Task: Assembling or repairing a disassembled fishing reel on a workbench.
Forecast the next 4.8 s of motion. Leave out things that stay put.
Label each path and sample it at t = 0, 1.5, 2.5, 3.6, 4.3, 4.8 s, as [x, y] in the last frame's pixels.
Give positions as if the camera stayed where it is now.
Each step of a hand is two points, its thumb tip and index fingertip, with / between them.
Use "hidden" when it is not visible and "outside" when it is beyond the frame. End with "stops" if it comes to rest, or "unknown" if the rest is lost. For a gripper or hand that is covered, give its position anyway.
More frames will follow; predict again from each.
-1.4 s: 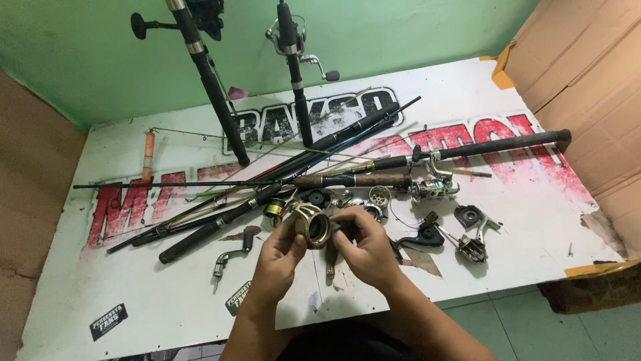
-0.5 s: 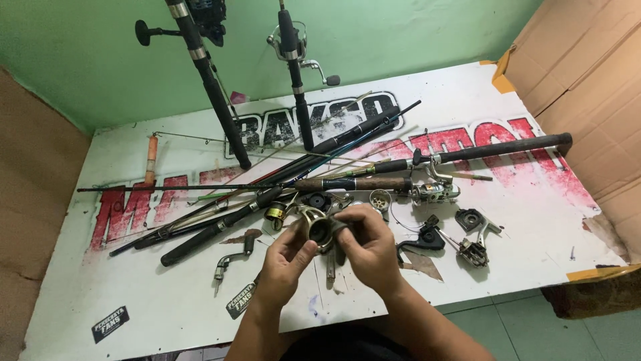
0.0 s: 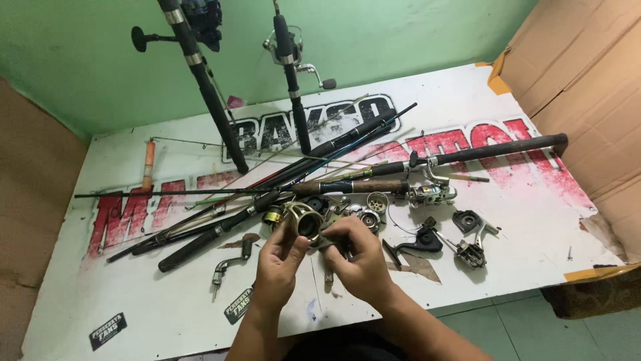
gold fishing reel rotor: [306, 222] [308, 219] [311, 224] [318, 240] [307, 231] [311, 229]
left hand: [305, 239]/[306, 217] [308, 238]/[304, 212] [304, 233]/[306, 212] [319, 260]/[317, 222] [309, 241]/[300, 217] [317, 245]/[311, 217]
right hand: [329, 248]/[329, 235] [336, 239]/[332, 225] [331, 235]/[329, 219] [338, 251]/[326, 222] [336, 250]/[335, 228] [331, 241]/[328, 224]

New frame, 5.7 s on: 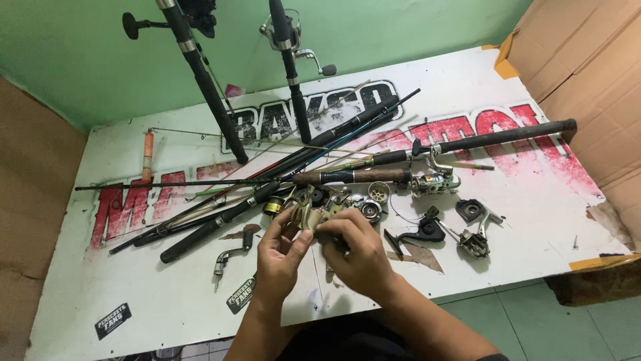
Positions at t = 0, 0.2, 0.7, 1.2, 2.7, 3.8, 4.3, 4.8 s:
left hand: [308, 234]/[302, 206] [305, 232]/[301, 206] [306, 233]/[298, 205] [302, 235]/[296, 207] [317, 241]/[308, 209] [314, 236]/[299, 209] [314, 236]/[297, 213] [313, 237]/[294, 217]

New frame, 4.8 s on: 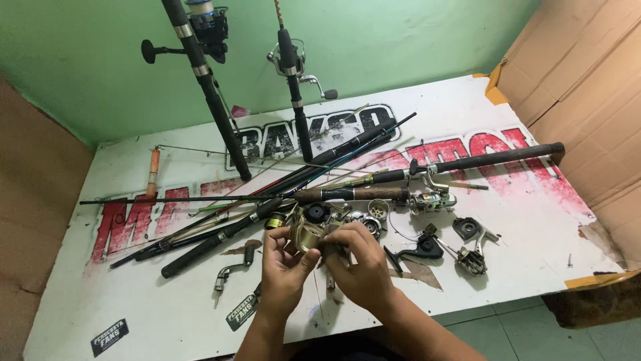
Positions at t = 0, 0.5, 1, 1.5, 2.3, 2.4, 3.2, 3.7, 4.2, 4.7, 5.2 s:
small dark grey cloth: [335, 251] [337, 250] [336, 249] [334, 251] [333, 246] [338, 242] [337, 242] [331, 245] [334, 243] [332, 243] [336, 236]
left hand: [314, 250]/[296, 231] [313, 249]/[295, 230] [314, 249]/[296, 230] [312, 250]/[294, 233] [308, 250]/[292, 233] [308, 250]/[295, 230] [295, 236]/[298, 212] [304, 244]/[303, 216] [303, 243]/[308, 219] [301, 238]/[307, 215] [309, 235]/[314, 211]
right hand: [327, 251]/[331, 238] [330, 248]/[333, 237] [331, 249]/[334, 236] [328, 252]/[330, 239] [330, 243]/[331, 232] [336, 241]/[336, 228] [347, 230]/[345, 220] [335, 236]/[329, 227] [335, 242]/[328, 229] [332, 244]/[327, 231] [339, 233]/[332, 220]

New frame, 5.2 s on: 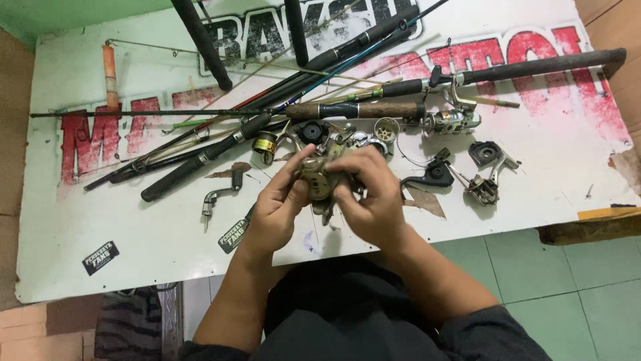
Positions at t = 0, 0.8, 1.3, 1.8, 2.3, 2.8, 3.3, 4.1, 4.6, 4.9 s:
gold fishing reel rotor: [317, 182] [295, 170] [304, 177] [308, 177] [299, 177] [307, 188] [300, 187] [309, 192] stops
small dark grey cloth: [339, 188] [326, 196] [321, 207] [339, 209] [352, 194] [349, 200] [341, 201] [349, 199] stops
left hand: [303, 183]/[311, 150] [279, 172]/[289, 148] [295, 186]/[288, 152] [300, 191]/[283, 165] [303, 191]/[295, 164] [323, 201]/[306, 169] [319, 200]/[300, 166] [323, 208]/[305, 170] stops
right hand: [342, 183]/[334, 167] [330, 195]/[325, 180] [325, 218]/[316, 207] [332, 214]/[328, 194] [348, 193]/[345, 176] [337, 197]/[342, 180] [333, 201]/[334, 187] [340, 198]/[340, 182] stops

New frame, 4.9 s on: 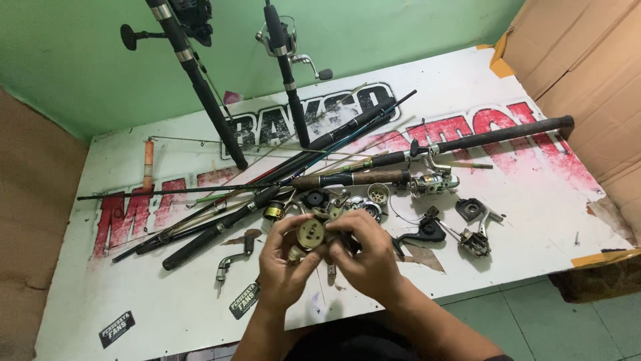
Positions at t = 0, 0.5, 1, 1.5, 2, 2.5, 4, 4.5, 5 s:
right hand: [333, 242]/[333, 227] [330, 243]/[331, 228] [328, 248]/[327, 234] [324, 250]/[324, 238] [325, 244]/[325, 234] [324, 250]/[320, 238] [330, 241]/[326, 231] stops

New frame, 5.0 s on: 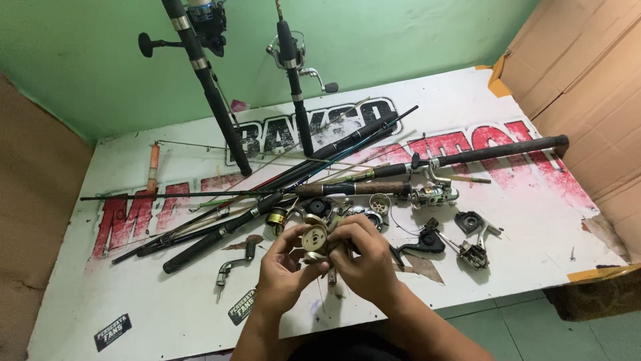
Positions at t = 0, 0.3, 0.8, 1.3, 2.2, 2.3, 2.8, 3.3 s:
left hand: [325, 265]/[310, 228] [325, 265]/[308, 227] [326, 265]/[310, 228] [326, 267]/[311, 228] [324, 267]/[310, 227] [322, 265]/[306, 226] [313, 258]/[308, 221] [309, 249]/[303, 216]
right hand: [335, 246]/[334, 236] [330, 253]/[332, 246] [334, 248]/[335, 237] [334, 246]/[335, 237] [330, 248]/[329, 240] [326, 256]/[328, 249] [334, 248]/[329, 236] [325, 243]/[325, 230]

